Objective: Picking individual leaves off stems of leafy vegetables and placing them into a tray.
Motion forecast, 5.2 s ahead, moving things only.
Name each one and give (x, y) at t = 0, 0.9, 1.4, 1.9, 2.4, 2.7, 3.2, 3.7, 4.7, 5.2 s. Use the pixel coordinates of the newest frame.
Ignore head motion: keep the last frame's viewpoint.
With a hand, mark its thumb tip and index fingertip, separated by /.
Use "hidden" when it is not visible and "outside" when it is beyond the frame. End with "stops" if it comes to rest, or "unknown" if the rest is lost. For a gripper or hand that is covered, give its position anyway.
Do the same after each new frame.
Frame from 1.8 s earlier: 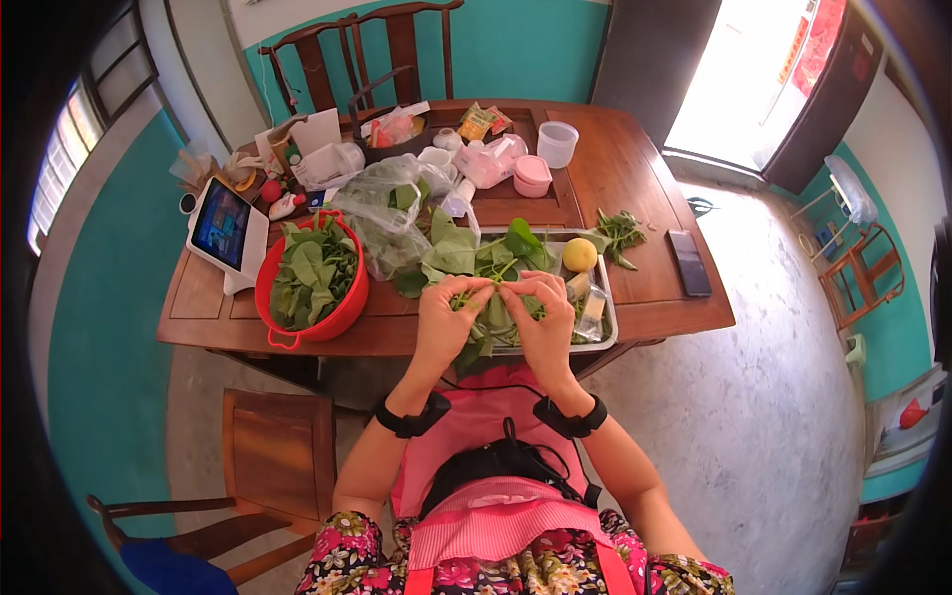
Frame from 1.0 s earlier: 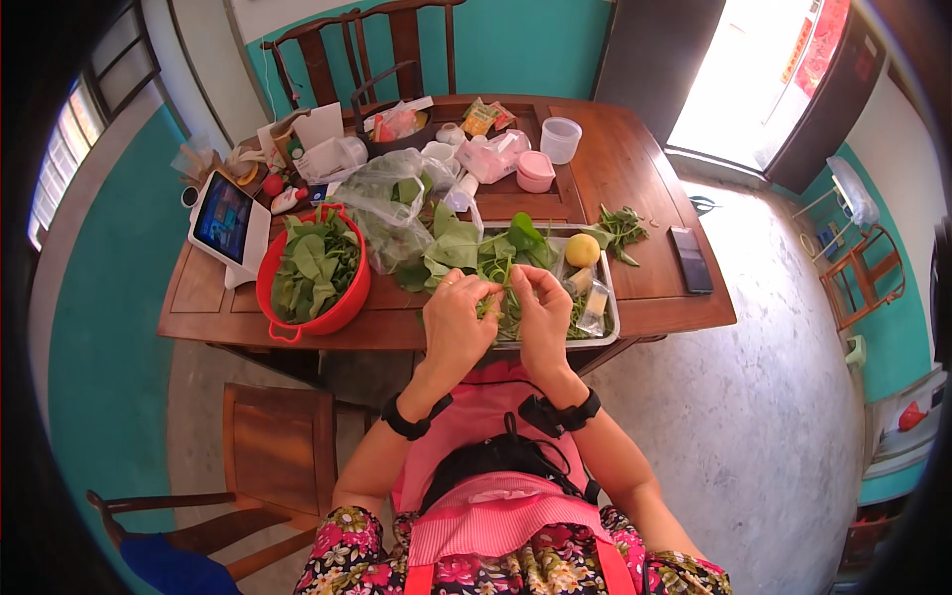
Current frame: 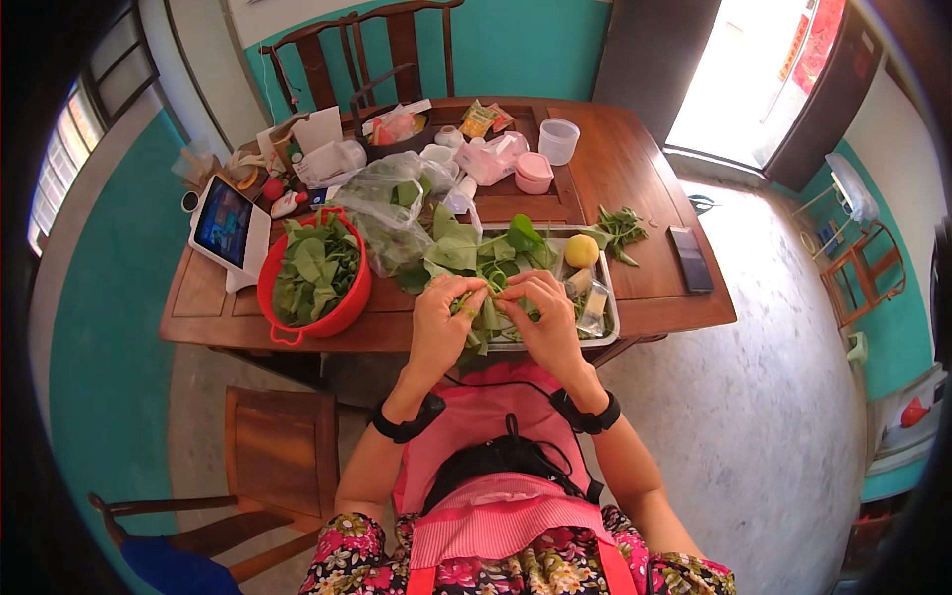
leafy green sprig: (480, 305) (288, 259) hidden hidden hidden hidden hidden hidden hidden hidden
bunch of leafy stems: hidden (451, 278) (450, 279) (474, 286) (471, 317) (476, 335) (475, 344) (473, 341) (479, 290) (481, 291)
left hand: (484, 294)/(483, 287) (295, 256)/(288, 251) (322, 292)/(293, 243) (314, 286)/(297, 239) (461, 309)/(469, 289) (473, 320)/(478, 310) (473, 325)/(474, 318) (472, 322)/(474, 314) (471, 306)/(470, 287) (482, 295)/(478, 286)
right hand: (503, 304)/(505, 296) (539, 280)/(545, 275) (467, 313)/(460, 299) (494, 283)/(489, 274) (497, 313)/(490, 303) (511, 319)/(504, 310) (497, 326)/(499, 318) (485, 332)/(482, 306) (500, 284)/(502, 275) (501, 288)/(503, 279)

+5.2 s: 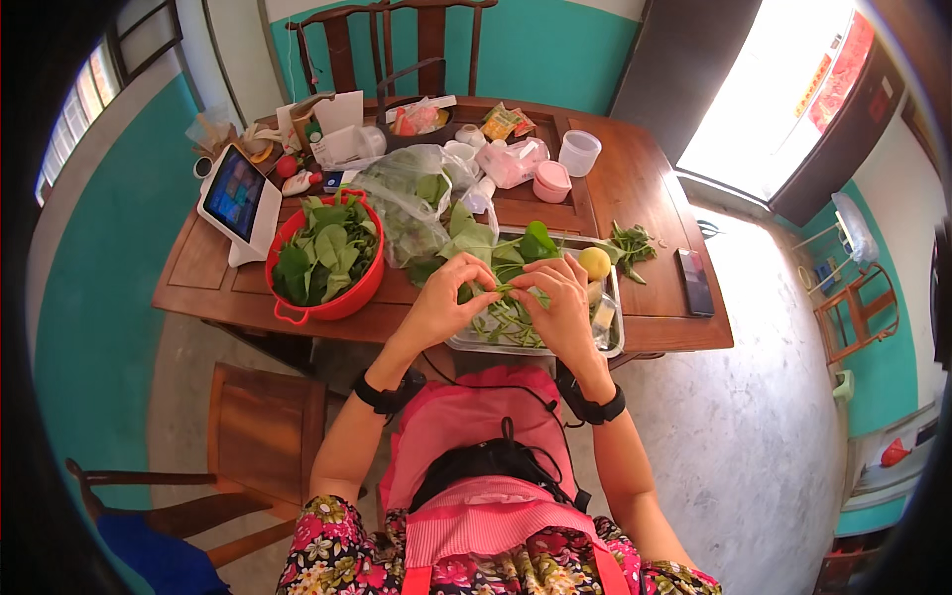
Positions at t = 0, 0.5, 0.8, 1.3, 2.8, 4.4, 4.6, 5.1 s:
bunch of leafy stems: (494, 293) (493, 305) (469, 352) (485, 303) (494, 303) (469, 340) (457, 346) (464, 347)
large pale green leaf: (472, 242) (472, 242) (472, 242) (472, 242) (472, 242) (472, 242) (472, 242) (519, 242)
left hand: (495, 296)/(491, 287) (488, 305)/(493, 301) (496, 338)/(501, 337) (471, 283)/(469, 280) (504, 293)/(506, 284) (470, 316)/(467, 329) (457, 306)/(457, 326) (481, 296)/(489, 308)
right hand: (514, 292)/(517, 283) (516, 295)/(516, 286) (518, 326)/(514, 316) (509, 306)/(506, 302) (515, 304)/(520, 292) (501, 298)/(502, 282) (479, 292)/(480, 274) (559, 284)/(532, 262)

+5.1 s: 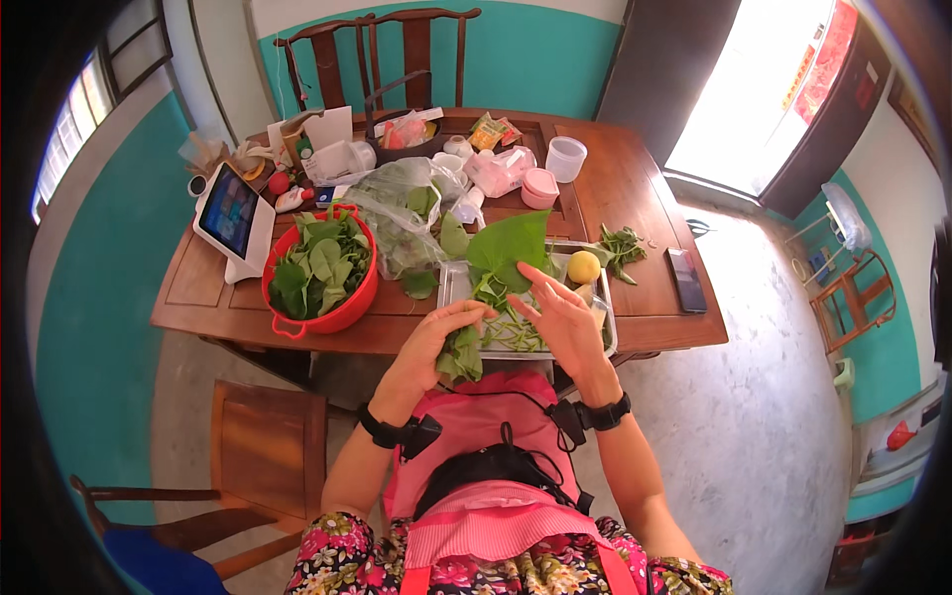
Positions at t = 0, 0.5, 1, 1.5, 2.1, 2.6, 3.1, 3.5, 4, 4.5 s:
bunch of leafy stems: (460, 354) (467, 356) (482, 366) (472, 369) (433, 362) (453, 358) (443, 337) (471, 340) (452, 354) (464, 351)
large pale green leaf: (509, 248) (511, 338) (491, 362) (477, 367) hidden hidden hidden hidden hidden hidden
left hand: (475, 303)/(482, 315) (480, 310)/(498, 311) (491, 337)/(489, 345) (475, 341)/(468, 345) (460, 316)/(450, 319) (476, 311)/(477, 310) (470, 309)/(470, 295) (482, 325)/(486, 310) (486, 318)/(489, 316) (482, 307)/(489, 302)
right hand: (550, 287)/(523, 268) (538, 336)/(526, 327) (523, 336)/(514, 326) (532, 308)/(530, 298) (494, 340)/(491, 304) (526, 328)/(524, 302) (521, 307)/(521, 302) (515, 309)/(516, 305) (521, 305)/(521, 301) (508, 317)/(509, 312)

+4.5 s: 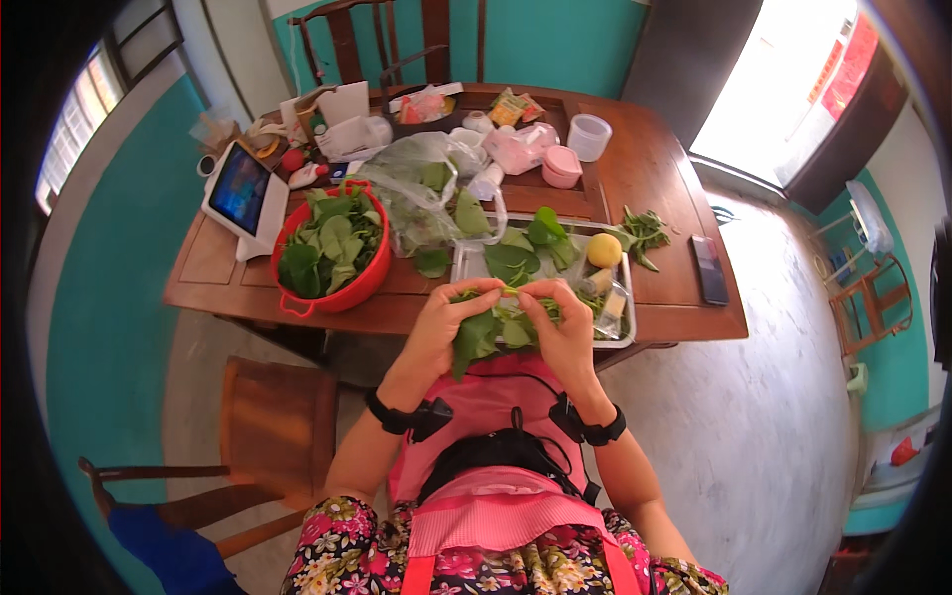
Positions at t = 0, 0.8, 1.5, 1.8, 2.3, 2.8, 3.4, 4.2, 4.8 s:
bunch of leafy stems: (474, 335) (335, 243) hidden hidden hidden hidden hidden hidden hidden
broad dark green leaf: (510, 263) (510, 263) (511, 241) (542, 243) (512, 274) (501, 307) (493, 330) (448, 304) (473, 289)
bright green leaf: (546, 228) (546, 228) (546, 228) (546, 228) (546, 228) (546, 228) (546, 228) (534, 234) (512, 315)
left hand: (494, 290)/(503, 284) (326, 226)/(307, 224) (325, 251)/(327, 219) (324, 248)/(320, 209) (479, 315)/(497, 307) (496, 309)/(498, 300) (497, 306)/(501, 306) (481, 306)/(476, 302) (510, 285)/(510, 264)
right hand: (521, 302)/(523, 297) (521, 299)/(519, 287) (529, 251)/(526, 234) (556, 254)/(552, 235) (532, 268)/(520, 246) (518, 309)/(515, 297) (521, 318)/(519, 307) (543, 264)/(542, 245) (529, 309)/(518, 291)

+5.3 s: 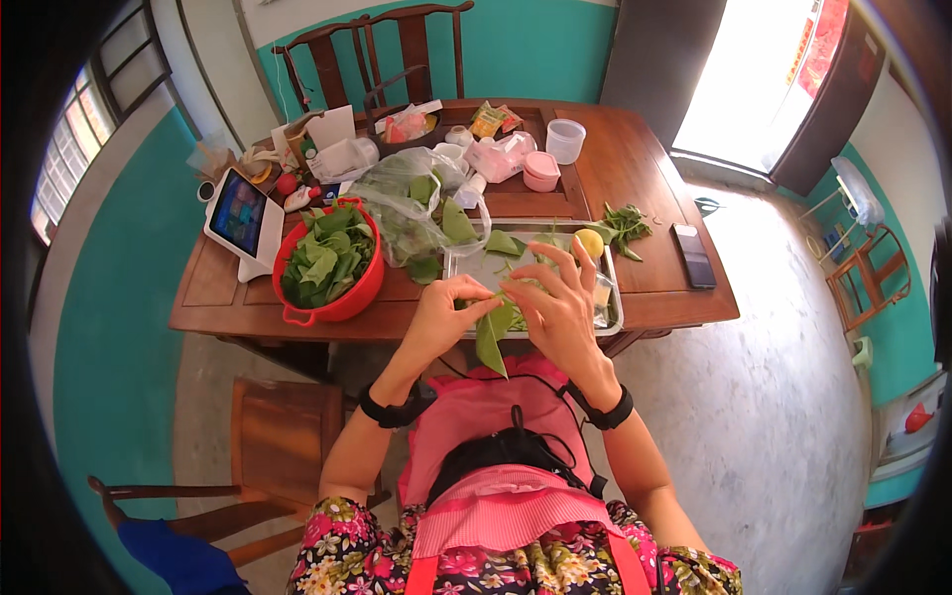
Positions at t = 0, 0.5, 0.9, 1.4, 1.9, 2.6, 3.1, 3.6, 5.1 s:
bright green leaf: (492, 336) (467, 355) (474, 360) (438, 358) (451, 340) (458, 344) (465, 335) (473, 348) (484, 355)
small green leaf: (503, 242) (503, 242) (503, 242) (503, 242) (496, 275) (464, 334) hidden hidden hidden
pale green leaf: (549, 245) (549, 245) (549, 245) (549, 245) (549, 245) (545, 252) (497, 292) (495, 329) hidden
left hand: (495, 302)/(493, 296) (490, 316)/(493, 329) (494, 322)/(494, 331) (469, 319)/(462, 316) (466, 290)/(462, 271) (469, 295)/(454, 311) (478, 287)/(472, 267) (493, 303)/(493, 298) (503, 322)/(495, 314)
right hand: (522, 293)/(514, 280) (507, 325)/(505, 314) (510, 306)/(511, 297) (510, 280)/(511, 263) (529, 274)/(515, 268) (544, 248)/(547, 237) (525, 275)/(505, 263) (521, 289)/(515, 283) (502, 317)/(501, 302)

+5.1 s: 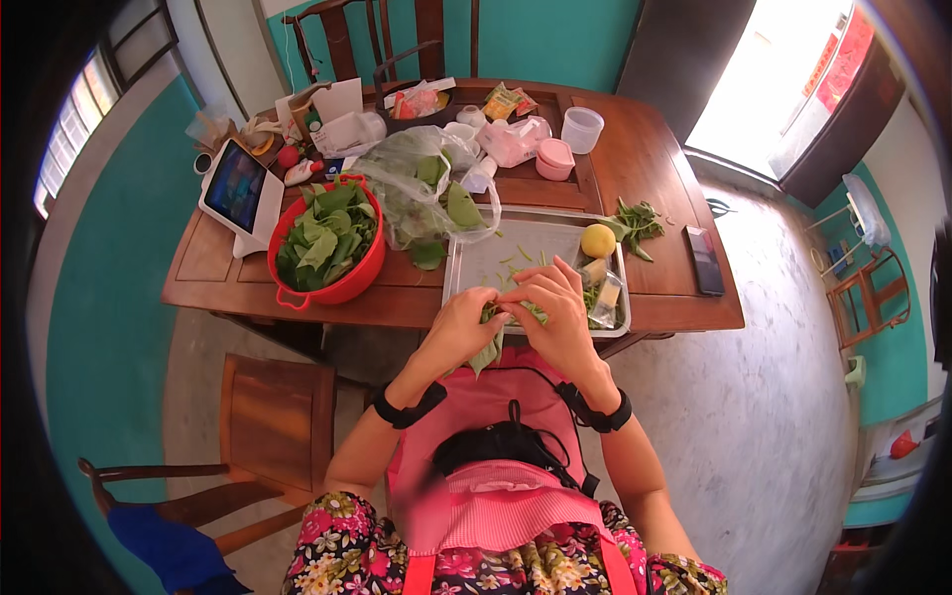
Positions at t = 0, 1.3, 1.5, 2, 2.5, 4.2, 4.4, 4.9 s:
clear plastic bag of greens: (414, 184) (414, 184) (414, 184) (414, 184) (414, 184) (356, 183) (406, 179) (464, 127)
bright green leaf: (485, 350) (419, 314) hidden hidden hidden hidden hidden hidden
left hand: (507, 315)/(498, 306) (418, 281)/(418, 279) (314, 213)/(303, 208) (340, 227)/(319, 209) (308, 216)/(286, 198) (314, 136)/(319, 121) (374, 99)/(371, 107) (438, 56)/(432, 54)
right hand: (507, 311)/(507, 296) (550, 287)/(551, 284) (554, 282)/(551, 274) (516, 286)/(515, 276) (669, 267)/(664, 265) (646, 264)/(644, 263) (669, 280)/(667, 280) (661, 274)/(659, 273)

